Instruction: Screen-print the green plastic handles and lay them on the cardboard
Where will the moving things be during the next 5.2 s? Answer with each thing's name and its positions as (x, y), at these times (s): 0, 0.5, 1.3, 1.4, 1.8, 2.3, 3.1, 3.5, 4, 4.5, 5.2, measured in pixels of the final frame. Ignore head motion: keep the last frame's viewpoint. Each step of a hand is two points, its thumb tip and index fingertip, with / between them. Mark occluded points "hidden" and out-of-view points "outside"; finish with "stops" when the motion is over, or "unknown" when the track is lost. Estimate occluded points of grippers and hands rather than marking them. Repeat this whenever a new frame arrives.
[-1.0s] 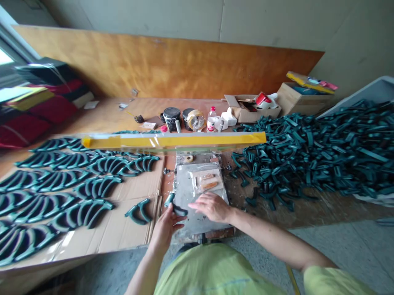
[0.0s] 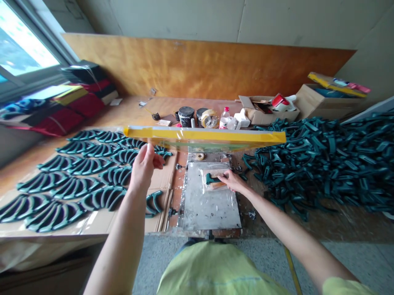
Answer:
hinged screen-printing frame with green mesh: (205, 139) (204, 188) (204, 197) (205, 197) (204, 198) (210, 140) (191, 140) (191, 140) (191, 140) (191, 140) (204, 183)
small ink-covered squeegee: (209, 143) (209, 143) (213, 174) (210, 172) (206, 160) hidden hidden hidden hidden hidden (211, 148)
green plastic handle: (214, 179) hidden hidden hidden hidden (214, 179) (203, 189) (129, 227) (129, 221) (128, 214) (128, 214)
green plastic handle: hidden hidden hidden hidden hidden hidden hidden hidden (252, 166) (211, 180) hidden
left hand: (152, 147)/(159, 153) (159, 175)/(171, 178) (178, 197)/(177, 192) (178, 197)/(177, 192) (176, 195)/(174, 189) (150, 142)/(167, 149) (208, 190)/(210, 195) (136, 225)/(141, 224) unknown
right hand: (218, 177)/(223, 176) (232, 167)/(228, 167) (222, 177)/(217, 181) (219, 175)/(215, 177) (213, 167)/(207, 158) (226, 168)/(226, 164) (213, 193)/(210, 193) (250, 172)/(243, 170) (252, 170)/(250, 169) (215, 184)/(211, 185) (235, 167)/(229, 166)

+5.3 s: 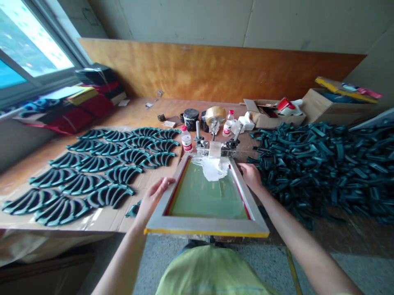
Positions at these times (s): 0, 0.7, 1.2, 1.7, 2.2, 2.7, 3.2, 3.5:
hinged screen-printing frame with green mesh: (207, 192) (206, 199) (206, 201) (209, 157) (221, 143) stops
small ink-covered squeegee: (215, 151) (217, 180) (215, 169) (216, 146) stops
green plastic handle: hidden hidden hidden (217, 181) (203, 190) (125, 228) (125, 222) (126, 218)
left hand: (169, 179)/(174, 179) (180, 196)/(179, 191) (179, 194)/(177, 189) (161, 150)/(173, 155) (201, 193)/(205, 199) (125, 223)/(139, 229) unknown
right hand: (239, 167)/(233, 165) (224, 181)/(220, 185) (216, 173)/(211, 167) (234, 166)/(234, 165) (212, 196)/(209, 194) (262, 201)/(257, 198) (268, 208)/(261, 205) (270, 211)/(261, 206)

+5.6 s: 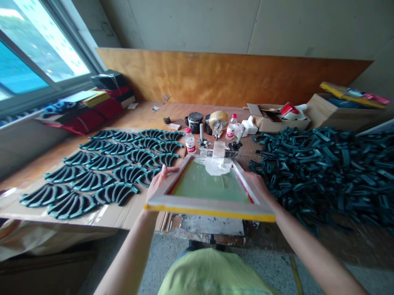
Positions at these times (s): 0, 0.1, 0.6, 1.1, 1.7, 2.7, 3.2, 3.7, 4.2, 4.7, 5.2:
hinged screen-printing frame with green mesh: (211, 183) (207, 201) (207, 200) (208, 200) (211, 162) (213, 143) (213, 143) (209, 190) (207, 199) stops
small ink-covered squeegee: (219, 150) (219, 150) (213, 175) (215, 183) (216, 147) (216, 147) (216, 147) (216, 147) (215, 163) (215, 175) (217, 154)
green plastic handle: hidden hidden hidden hidden (217, 181) (174, 197) (161, 202) stops
green plastic handle: hidden hidden hidden hidden hidden (275, 179) (220, 182) hidden hidden hidden hidden
left hand: (169, 167)/(178, 171) (180, 188)/(181, 183) (184, 195)/(181, 188) (185, 194)/(182, 189) (166, 150)/(179, 154) unknown
right hand: (240, 176)/(236, 175) (238, 166)/(235, 159) (223, 178)/(219, 180) (222, 184)/(216, 185) unknown

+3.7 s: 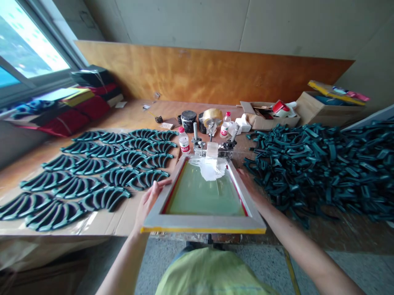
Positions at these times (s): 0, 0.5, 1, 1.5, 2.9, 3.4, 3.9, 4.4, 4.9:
hinged screen-printing frame with green mesh: (204, 192) (203, 199) (204, 200) (203, 200) (208, 145) stops
small ink-covered squeegee: (212, 151) (211, 163) (210, 175) (212, 154) (215, 141) (215, 141) (215, 141) (215, 141) hidden
crumpled white wiping tissue: hidden hidden hidden hidden hidden hidden (247, 149) (250, 177) (215, 194)
left hand: (159, 183)/(170, 183) (178, 201)/(176, 194) (177, 201)/(176, 195) (171, 193)/(173, 187) unknown
right hand: (231, 174)/(229, 174) (213, 168)/(211, 166) (218, 178)/(214, 180) (216, 155)/(212, 143) (239, 154)/(237, 154) unknown

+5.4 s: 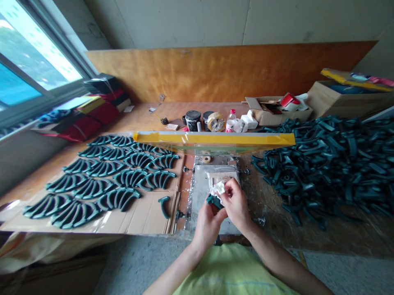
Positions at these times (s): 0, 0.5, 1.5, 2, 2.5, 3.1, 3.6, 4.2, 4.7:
green plastic handle: (214, 203) (215, 200) (213, 196) (215, 201) (217, 201) (220, 204) (227, 207) (217, 199) (235, 191)
crumpled white wiping tissue: (218, 189) (220, 191) (213, 204) (233, 184) (229, 182) (233, 180) (244, 174) (254, 160) hidden
left hand: (231, 207)/(226, 203) (232, 205)/(229, 201) (224, 207)/(223, 203) (230, 207)/(225, 203) (232, 208)/(227, 206) (233, 211)/(231, 209) (240, 219)/(236, 215) (225, 200)/(219, 200) (241, 189)/(234, 191)
right hand: (217, 190)/(224, 194) (221, 187)/(224, 184) (213, 204)/(210, 204) (229, 180)/(230, 182) (226, 181)/(227, 185) (234, 183)/(237, 182) (245, 174)/(247, 176) (253, 158)/(258, 159) (247, 156)/(247, 151)

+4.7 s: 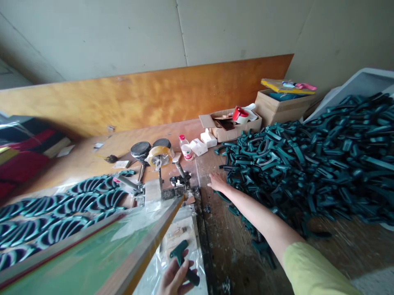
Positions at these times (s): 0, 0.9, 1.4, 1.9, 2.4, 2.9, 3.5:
hinged screen-printing frame with green mesh: (102, 250) (102, 250) (102, 250) (102, 250) (109, 226) (161, 277) (166, 270)
small ink-covered squeegee: (153, 191) (153, 191) hidden hidden hidden (156, 213) (158, 234)
green plastic handle: hidden (259, 201) (210, 219) (169, 242) (175, 237) hidden hidden
right hand: (207, 186)/(207, 178) (260, 203)/(258, 196) (220, 225)/(211, 217) (175, 245)/(169, 241) (185, 220)/(189, 209) (161, 220)/(155, 208) (167, 235)/(165, 234)

